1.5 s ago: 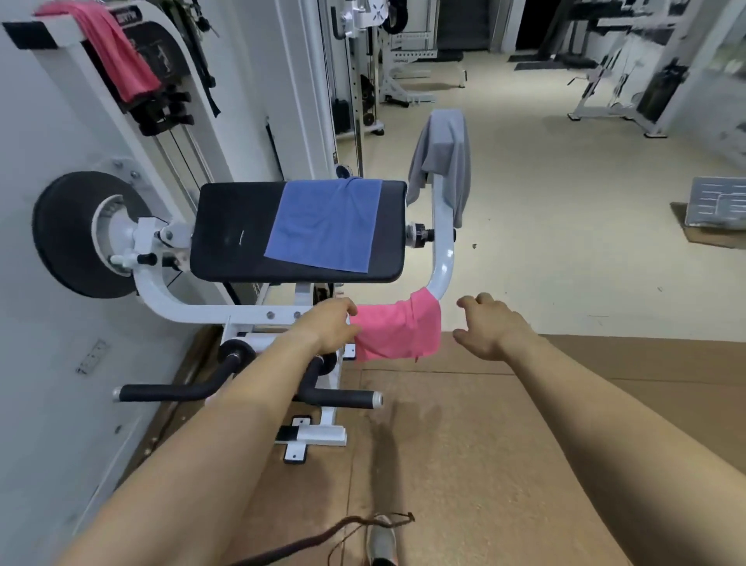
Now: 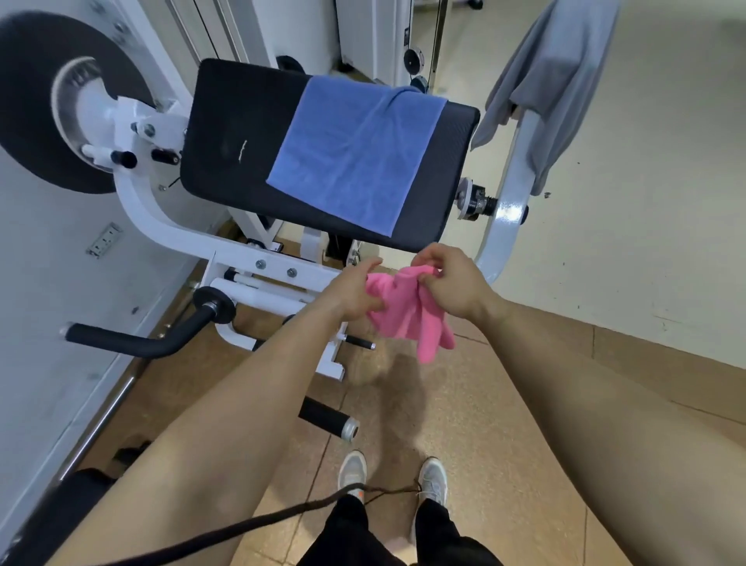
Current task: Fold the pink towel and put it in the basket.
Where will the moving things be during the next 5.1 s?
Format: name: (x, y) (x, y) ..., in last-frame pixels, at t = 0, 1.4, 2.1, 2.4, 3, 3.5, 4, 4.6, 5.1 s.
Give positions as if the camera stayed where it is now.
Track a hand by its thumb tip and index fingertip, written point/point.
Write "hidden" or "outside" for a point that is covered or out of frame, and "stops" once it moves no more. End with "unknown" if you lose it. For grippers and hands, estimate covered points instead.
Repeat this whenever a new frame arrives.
pink towel: (408, 308) (58, 534) outside outside outside outside outside outside outside
left hand: (386, 306)/(380, 259) outside outside outside outside outside outside outside outside
right hand: (427, 273)/(413, 268) (33, 442)/(59, 443) outside outside outside outside outside outside outside

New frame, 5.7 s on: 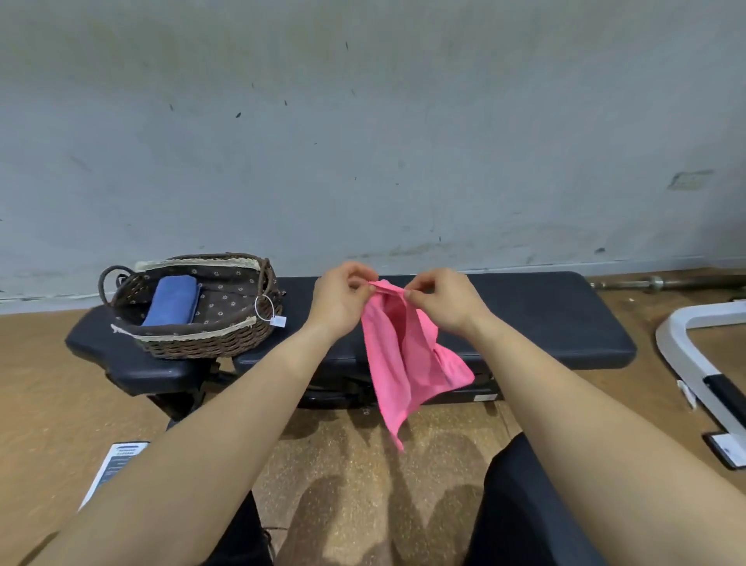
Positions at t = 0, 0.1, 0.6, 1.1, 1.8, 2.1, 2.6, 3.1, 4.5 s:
pink towel: (406, 354) (406, 349) (446, 361) (428, 319) (421, 321) (439, 322) (429, 318) (418, 322) (461, 329)
left hand: (371, 286)/(376, 279) (380, 282)/(387, 277) (376, 350)/(371, 349) (355, 275)/(345, 281) (353, 293)/(351, 278) (353, 325)/(338, 303) (351, 298)/(336, 283) (380, 295)/(367, 276) (534, 267)/(537, 265)
right hand: (409, 293)/(404, 301) (418, 278)/(417, 289) (493, 246)/(499, 263) (493, 258)/(498, 270) (454, 283)/(462, 273) (400, 326)/(405, 304) (383, 312)/(388, 300) (405, 301)/(407, 288) (570, 305)/(573, 312)

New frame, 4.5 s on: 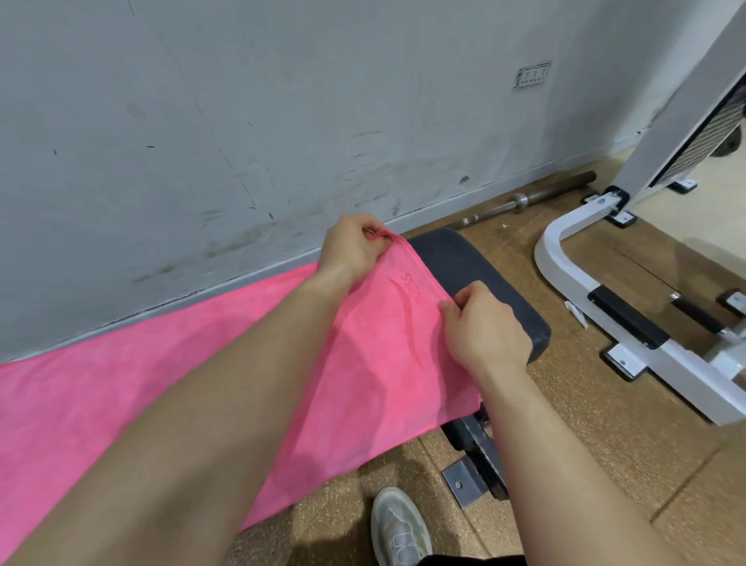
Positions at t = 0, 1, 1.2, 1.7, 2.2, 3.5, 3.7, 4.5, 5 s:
pink towel: (297, 391) (255, 414) (229, 429) (192, 458) (186, 468) (294, 394) (309, 390) (373, 364) (365, 375)
left hand: (386, 242)/(389, 240) outside outside outside outside (86, 325)/(75, 336) (157, 270)/(161, 274) (392, 239)/(383, 223) (374, 295)/(372, 286)
right hand: (449, 296)/(457, 305) (10, 537)/(34, 512) outside outside outside (265, 430)/(276, 434) (365, 374)/(372, 394) (481, 330)/(492, 321) (419, 303)/(415, 262)

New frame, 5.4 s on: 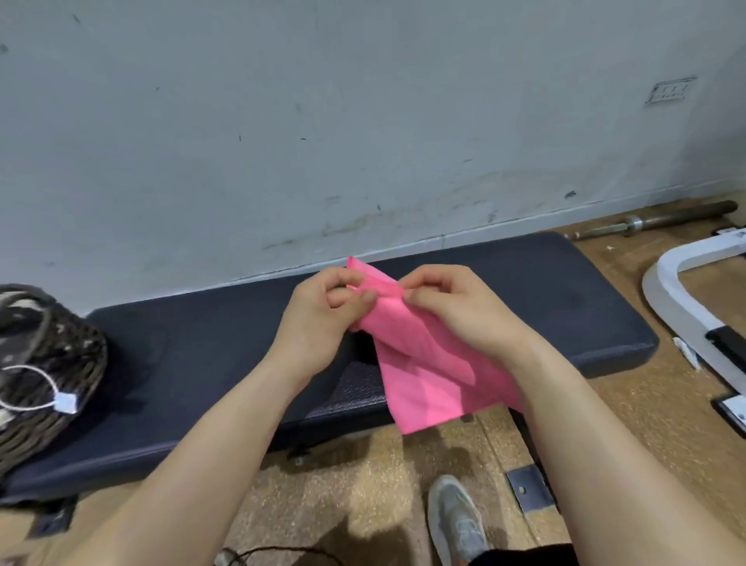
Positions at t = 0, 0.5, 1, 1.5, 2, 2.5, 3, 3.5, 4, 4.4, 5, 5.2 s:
pink towel: (429, 356) (417, 369) (414, 368) (417, 368) (421, 373) (416, 394) (327, 421) (279, 403) (278, 329) (283, 328) (280, 343) (277, 346)
left hand: (372, 296)/(370, 290) (346, 303)/(342, 302) (352, 318)/(349, 314) (365, 324)/(364, 318) (378, 324)/(361, 311) (368, 398)/(365, 376) (170, 373)/(183, 360) (139, 335)/(140, 349) (148, 247)/(154, 249) (174, 300)/(172, 293) (169, 391)/(176, 383) (163, 391)/(174, 377)
right hand: (406, 298)/(392, 299) (363, 305)/(362, 315) (365, 301)/(369, 323) (368, 301)/(370, 318) (380, 321)/(376, 322) (405, 386)/(404, 379) (432, 353)/(436, 358) (395, 306)/(398, 309) (363, 233)/(361, 227) (375, 276)/(370, 264) (385, 323)/(389, 336) (376, 327)/(395, 334)

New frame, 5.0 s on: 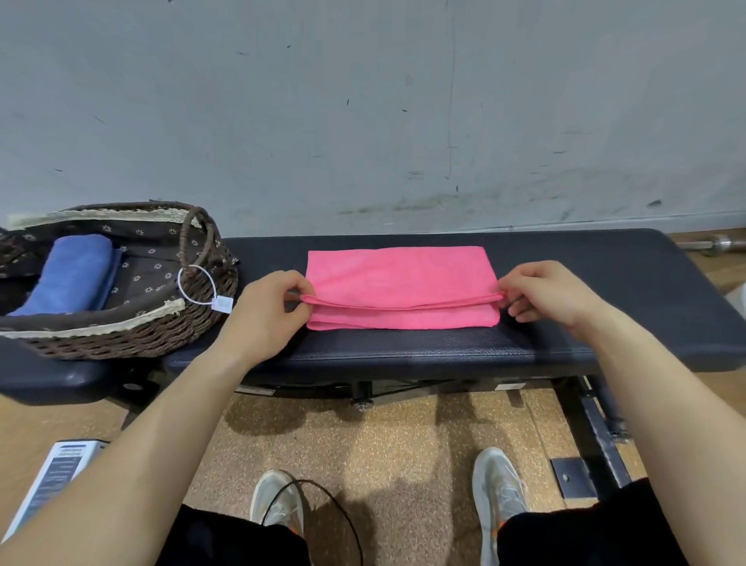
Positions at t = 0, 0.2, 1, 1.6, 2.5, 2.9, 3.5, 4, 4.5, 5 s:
pink towel: (401, 286) (401, 286) (399, 291) (405, 314) (400, 320) (369, 309) (409, 316) stops
left hand: (303, 310)/(314, 303) (301, 308)/(314, 297) (389, 277)/(378, 245) (385, 301)/(364, 266) (329, 296)/(317, 292) (314, 256)/(305, 238) (412, 266)/(410, 245) (462, 294)/(457, 275) (387, 291)/(394, 267) (400, 305)/(391, 270)
right hand: (496, 284)/(496, 298) (490, 285)/(507, 294) (400, 277)/(410, 244) (430, 297)/(446, 262) (411, 354)/(402, 319) (359, 343)/(358, 311) (448, 325)/(445, 296) (462, 319)/(458, 301) (410, 306)/(426, 270) (412, 307)/(429, 268)

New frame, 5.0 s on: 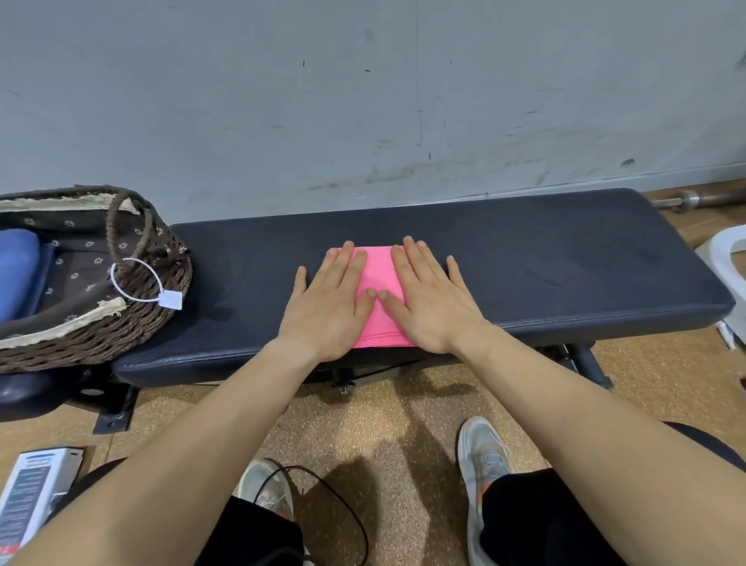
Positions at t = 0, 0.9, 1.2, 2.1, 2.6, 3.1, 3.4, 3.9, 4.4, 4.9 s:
pink towel: (375, 296) (374, 292) (357, 295) (354, 279) (357, 299) (358, 307) (354, 307) (366, 305) stops
left hand: (370, 286)/(358, 249) (352, 272)/(350, 252) (336, 264)/(326, 243) (311, 261)/(311, 243) (310, 306)/(311, 291) (330, 332)/(317, 325) (342, 297)/(320, 317) (359, 264)/(340, 263) (358, 269)/(342, 258) (349, 271)/(337, 243)
right hand: (383, 288)/(399, 244) (389, 268)/(382, 216) (382, 268)/(386, 261) (393, 254)/(385, 241) (416, 285)/(403, 272) (399, 276)/(413, 302) (377, 285)/(400, 287) (381, 285)/(398, 282) (376, 253)/(378, 250) (377, 266)/(378, 241)

